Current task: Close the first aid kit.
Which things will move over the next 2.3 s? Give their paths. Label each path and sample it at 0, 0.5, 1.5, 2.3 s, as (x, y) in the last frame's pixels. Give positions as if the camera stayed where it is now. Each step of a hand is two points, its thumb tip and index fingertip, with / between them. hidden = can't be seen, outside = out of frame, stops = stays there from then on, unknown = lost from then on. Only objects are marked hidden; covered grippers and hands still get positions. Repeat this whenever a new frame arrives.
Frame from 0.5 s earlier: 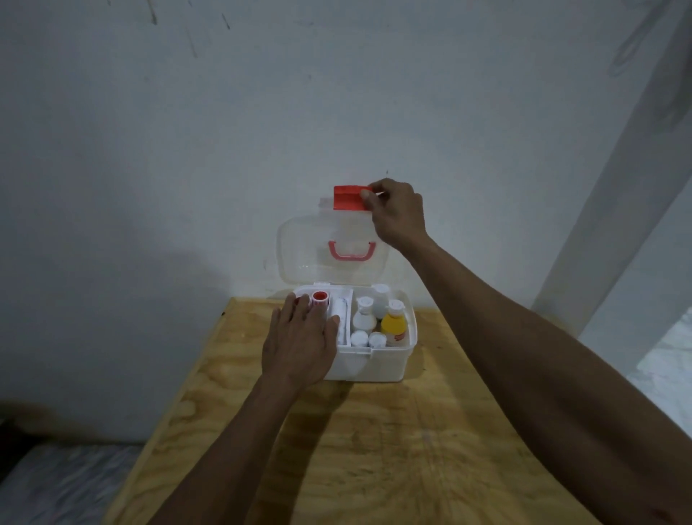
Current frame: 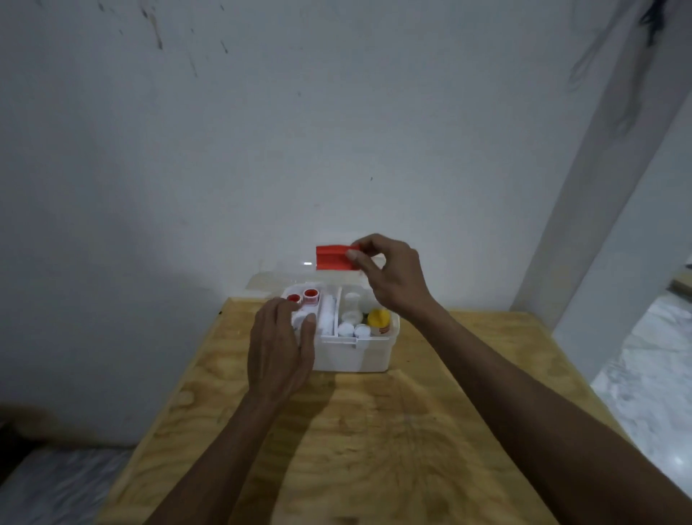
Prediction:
clear first aid kit lid with red handle and latch: (335, 271) (337, 307) (335, 310) (344, 286)
left hand: (308, 317)/(298, 310) (305, 316)/(304, 305) (324, 342)/(310, 306) (329, 303)/(315, 273)
right hand: (351, 251)/(349, 250) (348, 336)/(347, 324) (347, 342)/(359, 305) (351, 304)/(374, 271)

